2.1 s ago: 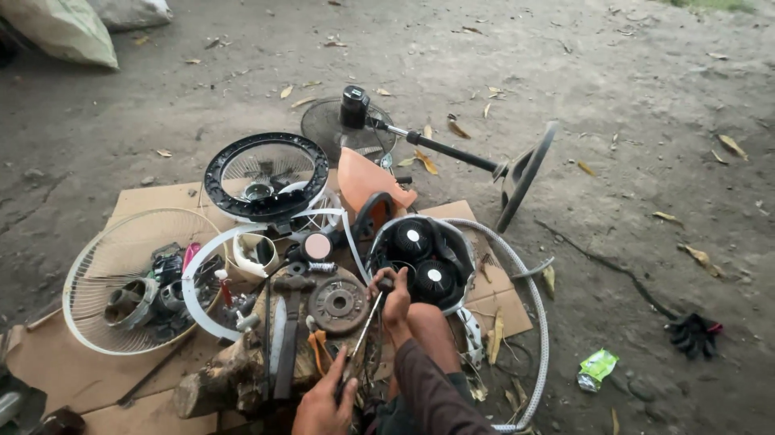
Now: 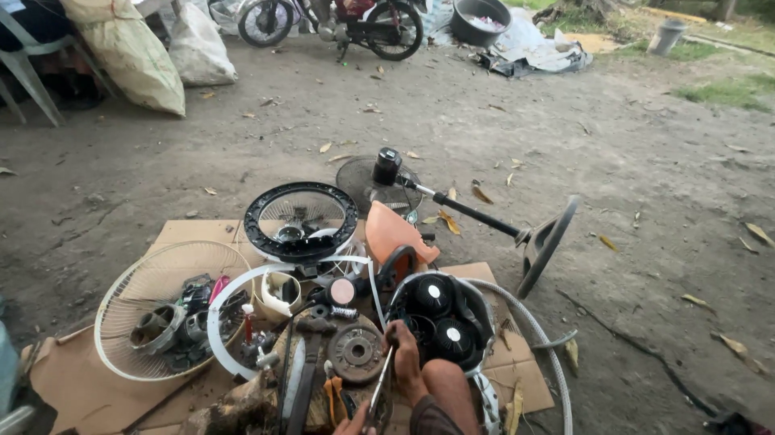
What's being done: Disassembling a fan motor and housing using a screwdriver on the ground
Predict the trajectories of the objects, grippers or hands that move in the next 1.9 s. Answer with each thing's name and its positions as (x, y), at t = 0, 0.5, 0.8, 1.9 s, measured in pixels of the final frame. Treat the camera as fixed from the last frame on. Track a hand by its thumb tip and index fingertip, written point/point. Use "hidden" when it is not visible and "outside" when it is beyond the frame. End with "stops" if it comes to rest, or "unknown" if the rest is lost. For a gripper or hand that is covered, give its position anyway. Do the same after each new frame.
screwdriver: (379, 384) (375, 365) (375, 362) (367, 363)
small black plastic part: (392, 338) (394, 322) (393, 320) (383, 324)
left hand: (365, 408)/(375, 406) (365, 422)/(362, 385) (362, 422)/(363, 384) (343, 421)/(359, 390)
right hand: (401, 324)/(387, 335) (414, 303)/(390, 313) (412, 305)/(388, 315) (392, 309)/(376, 320)

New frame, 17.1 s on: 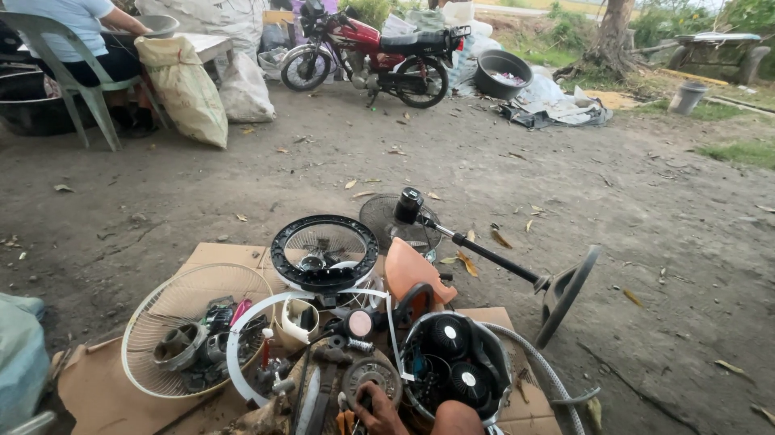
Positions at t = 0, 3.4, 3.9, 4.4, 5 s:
small black plastic part: (364, 400) (353, 414) (351, 420) (371, 397) (361, 407)
right hand: (356, 404)/(358, 399) (337, 413)/(344, 411) (352, 409)/(351, 417) (385, 371)/(360, 385) (356, 429)/(346, 410)

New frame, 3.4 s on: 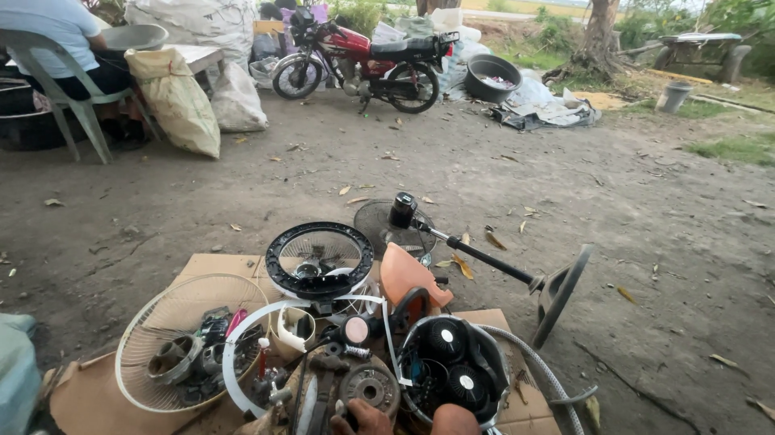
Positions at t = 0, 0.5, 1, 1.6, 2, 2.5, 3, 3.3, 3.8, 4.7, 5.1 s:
screwdriver: hidden hidden hidden outside outside outside outside (325, 417) (341, 352) (340, 426) outside
small black plastic part: (350, 418) (348, 424) (367, 400) (357, 410) (355, 411) (373, 394) (378, 388) (390, 390) (380, 384) (413, 372) hidden
right hand: (334, 417)/(341, 415) (349, 413)/(347, 421) (381, 374)/(356, 389) (352, 432)/(342, 414) (347, 429)/(342, 412) (363, 399)/(358, 387) (379, 385)/(378, 404) (379, 395)/(389, 389) (377, 397)/(375, 381) (401, 375)/(402, 369) (464, 348)/(466, 350)

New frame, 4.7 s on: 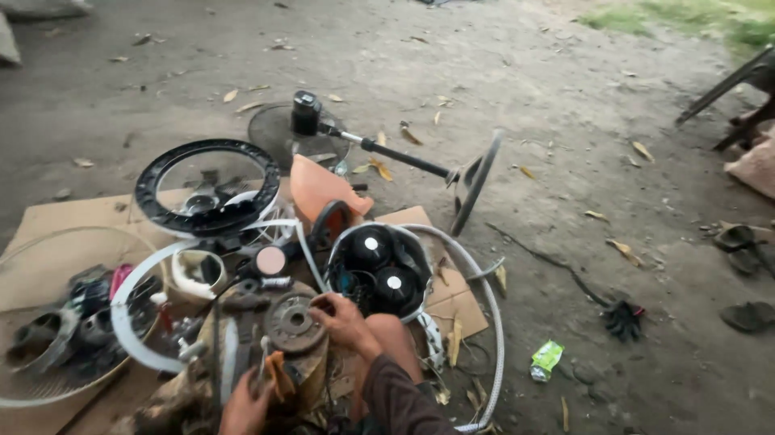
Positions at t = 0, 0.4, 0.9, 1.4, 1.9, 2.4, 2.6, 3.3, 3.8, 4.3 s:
screwdriver: (260, 369) (283, 381) (264, 397) (274, 407) (247, 379) (179, 325) (133, 321) (91, 347) (99, 347) (129, 341)
black twin-head mini fan: (384, 267) (384, 267) (384, 267) (372, 254) (394, 186) (263, 178) (193, 234) (150, 268) (199, 277) (229, 267)
left hand: (273, 387)/(255, 370) (281, 400)/(251, 371) (261, 417)/(231, 385) (269, 429)/(239, 393) (248, 393)/(229, 371) (179, 339)/(185, 329) (119, 359)/(132, 346) (142, 346)/(133, 325) (132, 365)/(149, 325) (151, 344)/(153, 332)
right hand: (312, 314)/(313, 306) (379, 263)/(382, 264) (382, 270)/(383, 284) (387, 267)/(389, 278) (410, 216)/(400, 210) (308, 230)/(289, 218) (248, 276)/(225, 265) (188, 340)/(197, 295) (248, 265)/(231, 283) (230, 283)/(230, 269)

